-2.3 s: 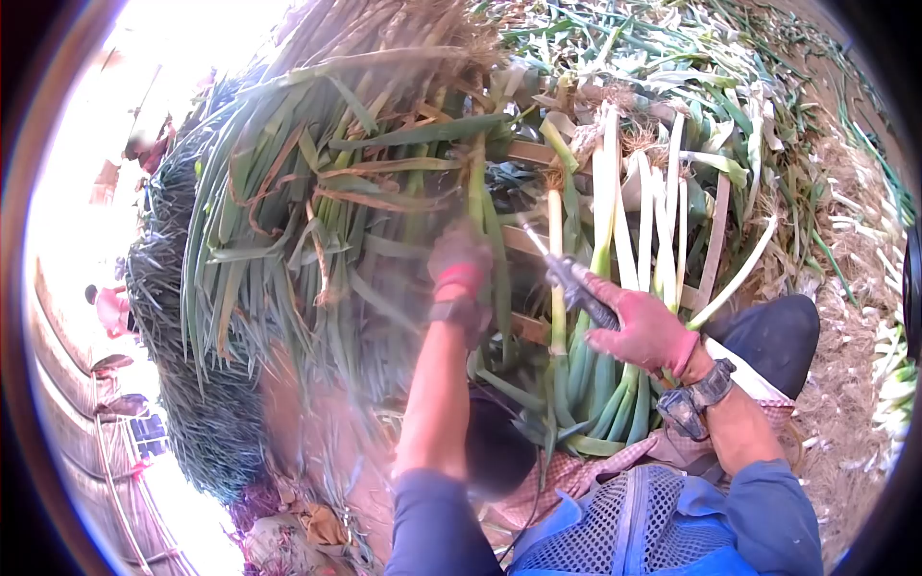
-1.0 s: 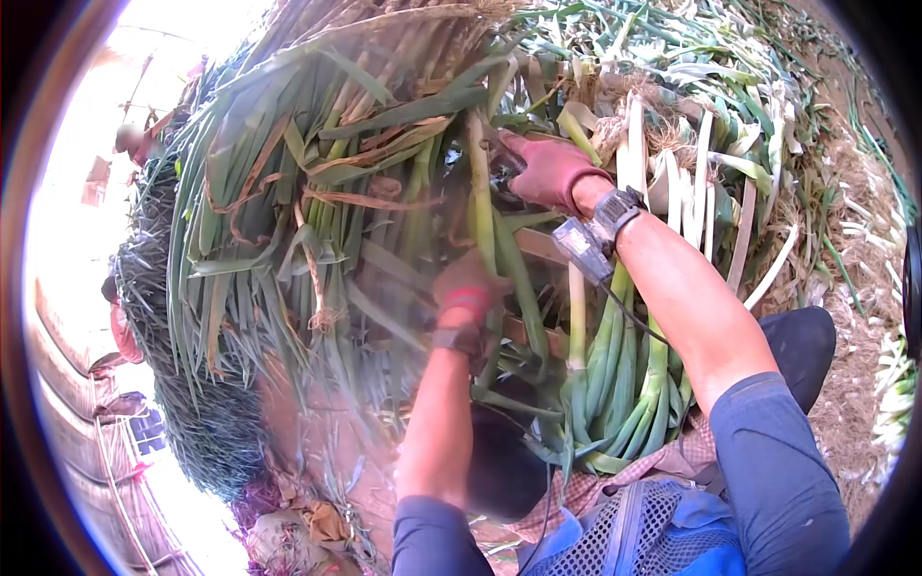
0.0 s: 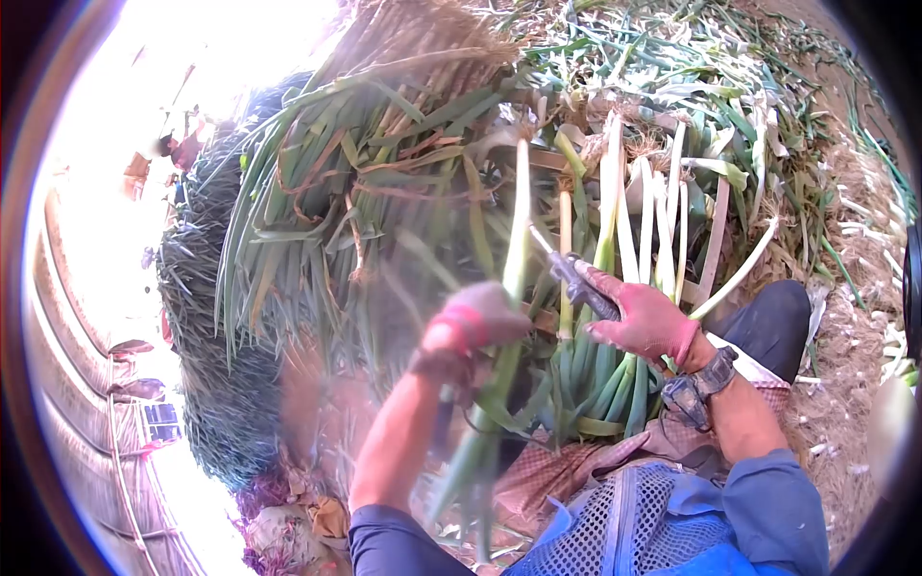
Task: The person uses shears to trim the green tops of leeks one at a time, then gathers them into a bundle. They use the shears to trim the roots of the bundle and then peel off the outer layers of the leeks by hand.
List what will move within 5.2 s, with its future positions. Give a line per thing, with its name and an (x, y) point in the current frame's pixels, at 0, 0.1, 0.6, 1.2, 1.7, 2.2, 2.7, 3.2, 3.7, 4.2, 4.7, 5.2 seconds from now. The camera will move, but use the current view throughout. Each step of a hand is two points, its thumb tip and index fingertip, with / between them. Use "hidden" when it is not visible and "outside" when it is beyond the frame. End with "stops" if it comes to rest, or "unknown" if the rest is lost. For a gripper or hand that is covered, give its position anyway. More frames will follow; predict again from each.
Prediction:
grey handheld tool with metal tip: (573, 279) (579, 281) (570, 264) (532, 270) (511, 223) (500, 185) (506, 190) (506, 167) (552, 233) (578, 267) (555, 296) (542, 317)
thick leek: (506, 331) (548, 360) (568, 344) stops
slender leek: hidden hidden (434, 206) (489, 250) (492, 250) (490, 258) (490, 259) (490, 264) (471, 281) (571, 385) (561, 358) (561, 358)
small scrawny leek: (353, 228) (353, 228) (353, 228) (353, 228) (353, 228) (353, 228) (353, 228) (353, 228) (353, 228) (353, 228) (362, 246) (545, 266)
left hand: (527, 323)/(504, 323) (570, 373)/(541, 373) (450, 198)/(430, 184) (489, 246)/(475, 248) (489, 252)/(486, 239) (483, 258)/(483, 249) (489, 261)/(486, 257) (482, 270)/(485, 261) (468, 288)/(468, 283) (542, 406)/(542, 387) (376, 249)/(380, 261) (653, 338)/(652, 323)
right hand: (594, 328)/(588, 266) (598, 330)/(590, 268) (592, 312)/(586, 251) (552, 309)/(546, 259) (528, 255)/(526, 211) (508, 207)/(509, 164) (520, 207)/(516, 169) (512, 186)/(514, 152) (567, 278)/(565, 223) (596, 311)/(588, 249) (577, 338)/(568, 280) (563, 348)/(549, 309)

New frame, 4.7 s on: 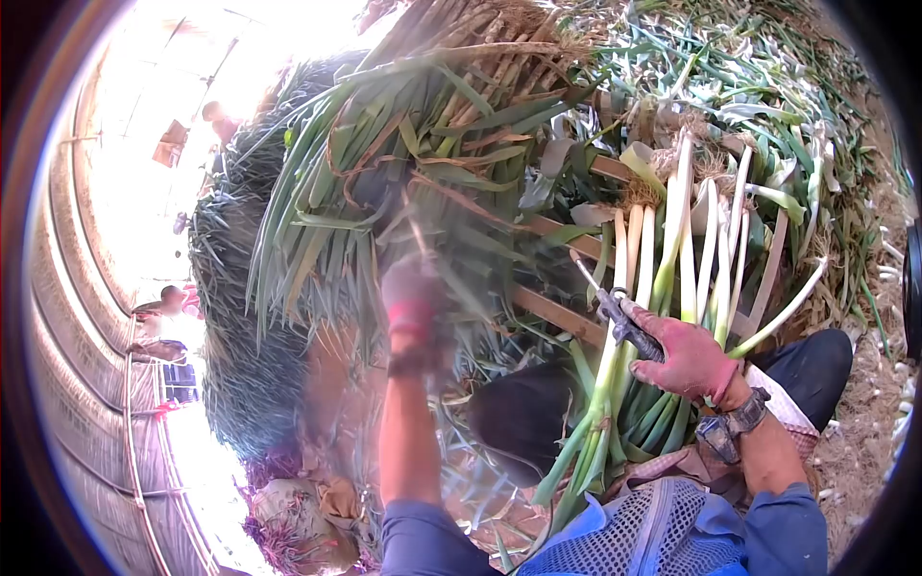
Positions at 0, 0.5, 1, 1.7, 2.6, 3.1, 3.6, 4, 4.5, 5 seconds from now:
grey handheld tool with metal tip: (619, 320) (602, 339) (645, 281) (612, 304) (553, 170) (566, 212) (572, 175) (618, 235) (557, 223) (524, 251)
small scrawny leek: (419, 242) (628, 297) (718, 9) hidden hidden hidden hidden hidden hidden hidden
thin leek: hidden hidden hidden hidden (526, 183) (525, 182) (549, 199) (574, 223) (515, 219) (515, 219)
medium leek: hidden hidden hidden hidden hidden hidden hidden (479, 185) (486, 190) (482, 221)
left hand: (436, 248)/(437, 260) (742, 402)/(739, 384) (515, 77)/(491, 65) (488, 271)/(481, 262) (537, 220)/(515, 211) (550, 223)/(533, 211) (552, 241)/(547, 230) (560, 248)/(555, 229) (486, 181)/(471, 172) (493, 230)/(472, 211)
right hand: (638, 367)/(634, 304) (620, 373)/(609, 330) (647, 330)/(655, 266) (629, 361)/(627, 293) (564, 197)/(562, 150) (574, 236)/(569, 187) (581, 194)/(580, 152) (626, 276)/(630, 222) (578, 284)/(571, 212) (544, 293)/(540, 236)

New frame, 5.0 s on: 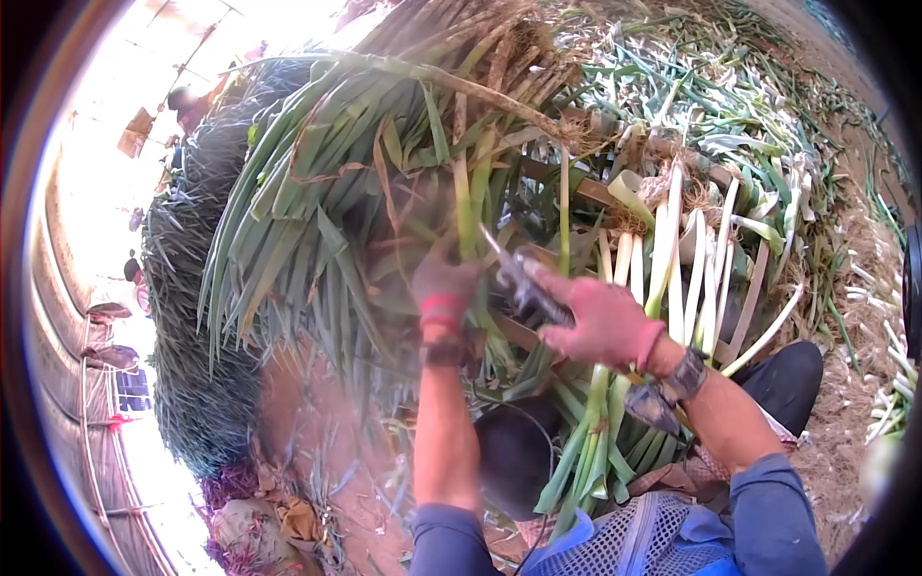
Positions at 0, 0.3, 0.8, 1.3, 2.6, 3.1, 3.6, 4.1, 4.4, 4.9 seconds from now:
grey handheld tool with metal tip: (524, 285) (497, 179) (586, 303) (616, 257) (537, 224) (531, 184) (602, 255) (612, 276) (653, 298) (643, 263)
medium leek: (468, 245) (468, 247) (558, 304) (611, 308) (606, 292) stops
thick leek: hidden hidden (479, 236) (479, 236) (496, 279) (509, 284) (555, 310) (603, 331) (626, 353) (661, 376)
left hand: (481, 256)/(457, 233) (479, 259)/(454, 236) (577, 333)/(571, 320) (581, 276)/(573, 268) (505, 281)/(490, 283) (520, 292)/(504, 291) (560, 328)/(536, 322) (604, 362)/(578, 351) (618, 394)/(591, 380) (622, 415)/(607, 401)
right hand: (548, 333)/(541, 268) (517, 217)/(510, 163) (610, 351)/(601, 285) (629, 306)/(629, 245) (550, 270)/(551, 211) (545, 221)/(544, 167) (615, 293)/(617, 233) (628, 317)/(623, 262) (661, 331)/(661, 272) (657, 294)/(646, 252)

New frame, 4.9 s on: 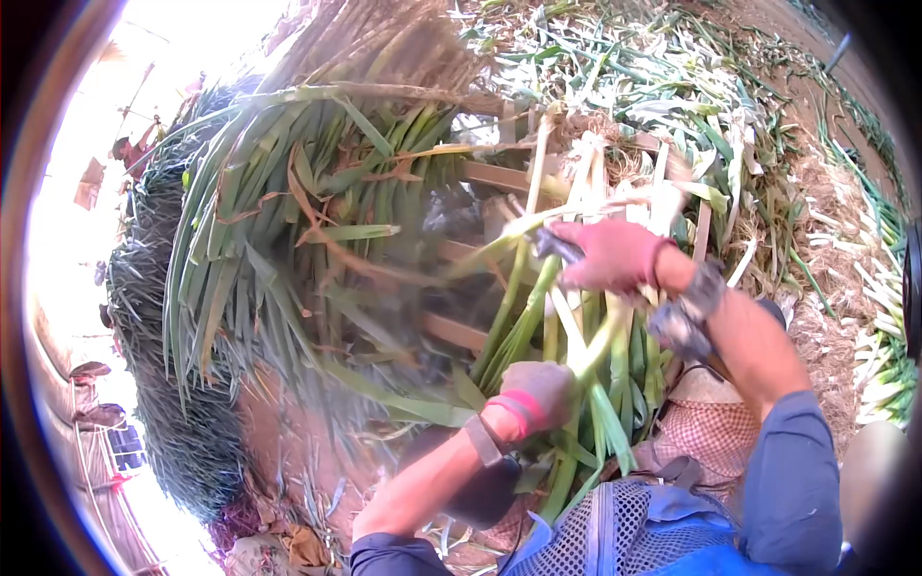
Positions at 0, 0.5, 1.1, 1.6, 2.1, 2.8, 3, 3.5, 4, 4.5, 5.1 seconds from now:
grey handheld tool with metal tip: (555, 246) (627, 206) (589, 298) (489, 303) (462, 272) (463, 160) (463, 166) (533, 281) (565, 248) (500, 268) (480, 280)
thick leek: (591, 360) (510, 266) stops
long leek: (310, 92) (310, 92) (285, 99) (413, 234) (419, 238) (422, 237) (426, 234) (503, 264) (468, 247) stops
medium leek: hidden hidden hidden hidden hidden hidden hidden hidden hidden (353, 236) (404, 251)
left hand: (566, 402)/(550, 388) (502, 261)/(486, 233) (273, 114)/(273, 88) (422, 247)/(407, 246) (427, 246)/(410, 240) (426, 239)/(416, 230) (429, 235)/(426, 234) (508, 270)/(507, 268) (411, 240)/(381, 205) (361, 229)/(359, 223) (414, 333)/(409, 325)
right hand: (571, 277)/(560, 234) (639, 245)/(623, 181) (607, 343)/(599, 280) (512, 356)/(499, 278) (476, 326)/(477, 259) (459, 183)/(474, 145) (466, 191)/(471, 152) (548, 324)/(543, 253) (567, 296)/(574, 223) (515, 318)/(514, 251) (502, 323)/(495, 255)

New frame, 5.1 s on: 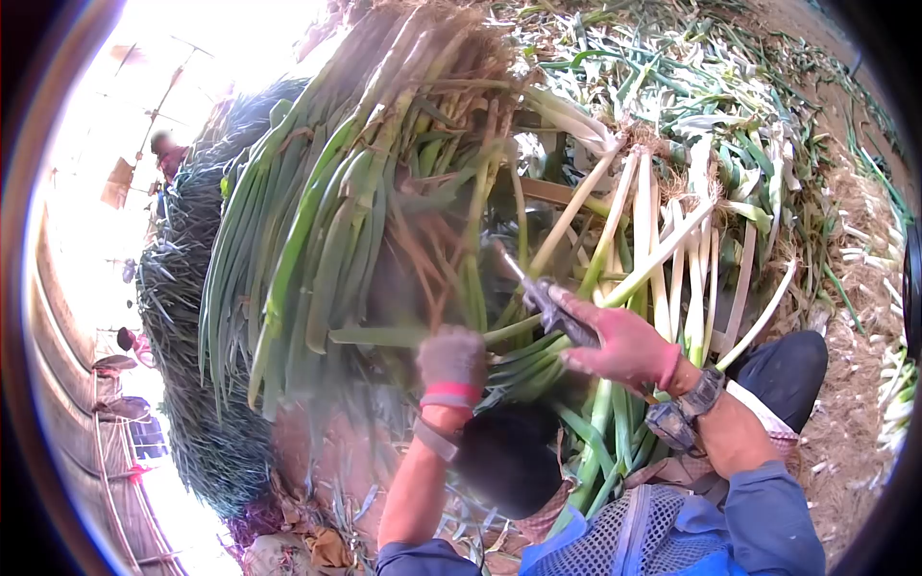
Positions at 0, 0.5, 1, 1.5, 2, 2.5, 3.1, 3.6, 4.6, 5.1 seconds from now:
grey handheld tool with metal tip: (547, 305) (522, 202) (538, 206) (601, 283) (605, 269) (536, 274) (553, 223) (606, 307) (584, 325) (550, 233)
thick leek: (612, 300) (612, 300) (612, 300) (612, 300) (612, 300) (612, 300) (612, 300) (612, 300) (668, 326) (635, 322)
medium leek: (470, 274) (475, 236) (482, 228) (518, 271) (613, 351) (566, 306) (566, 306) (566, 306) hidden hidden
thin leek: hidden hidden hidden hidden (492, 219) (488, 220) (508, 220) (552, 287) hidden hidden
thick leek: hidden hidden hidden hidden hidden hidden (473, 178) (473, 178) (473, 178) (497, 193)
left hand: (472, 353)/(467, 344) (495, 259)/(477, 249) (489, 239)/(469, 235) (518, 302)/(505, 270) (613, 403)/(614, 365) (491, 242)/(487, 235) (517, 251)/(501, 244) (539, 319)/(528, 314) (593, 340)/(596, 326) (519, 239)/(507, 225)
right hand: (569, 349)/(562, 279) (526, 226)/(527, 178) (542, 236)/(545, 191) (611, 331)/(613, 265) (612, 308)/(617, 248) (542, 301)/(536, 251) (561, 245)/(558, 201) (620, 351)/(619, 297) (607, 369)/(601, 299) (572, 265)/(564, 221)

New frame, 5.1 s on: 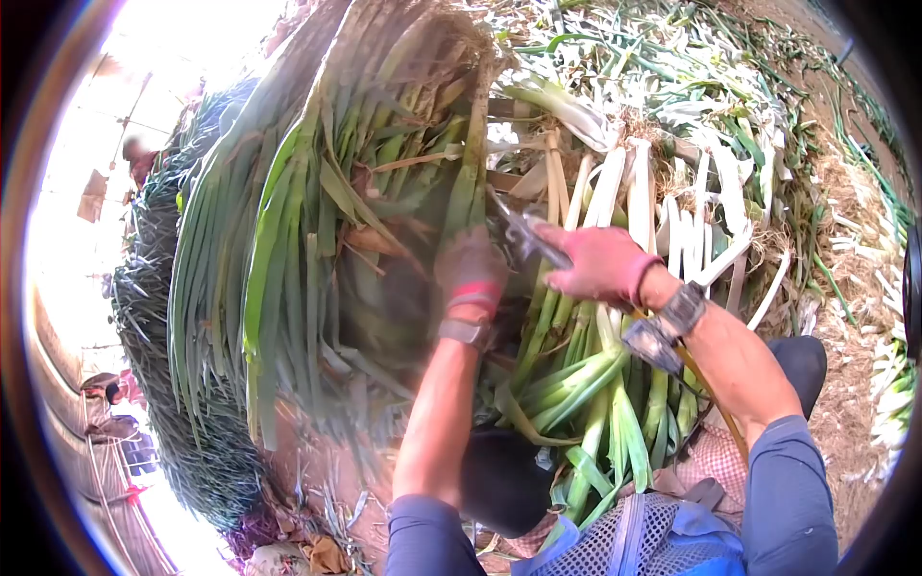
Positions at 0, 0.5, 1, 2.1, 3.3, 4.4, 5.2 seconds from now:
grey handheld tool with metal tip: (529, 239) (527, 246) (522, 167) (535, 276) (540, 259) (536, 296) (527, 296)
thick leek: (464, 202) (473, 197) (484, 200) (499, 182) (493, 237) (519, 262) (519, 262)
slender leek: hidden hidden hidden hidden hidden (481, 251) (495, 238)
left hand: (493, 243)/(479, 228) (468, 218)/(454, 214) (461, 219)/(453, 227) (469, 115)/(478, 116) (497, 279)/(486, 257) (500, 273)/(483, 266) (498, 259)/(476, 256)
right hand: (554, 276)/(544, 224) (550, 282)/(537, 226) (534, 199)/(532, 152) (551, 293)/(535, 244) (560, 299)/(554, 244) (551, 332)/(546, 270) (537, 328)/(537, 268)

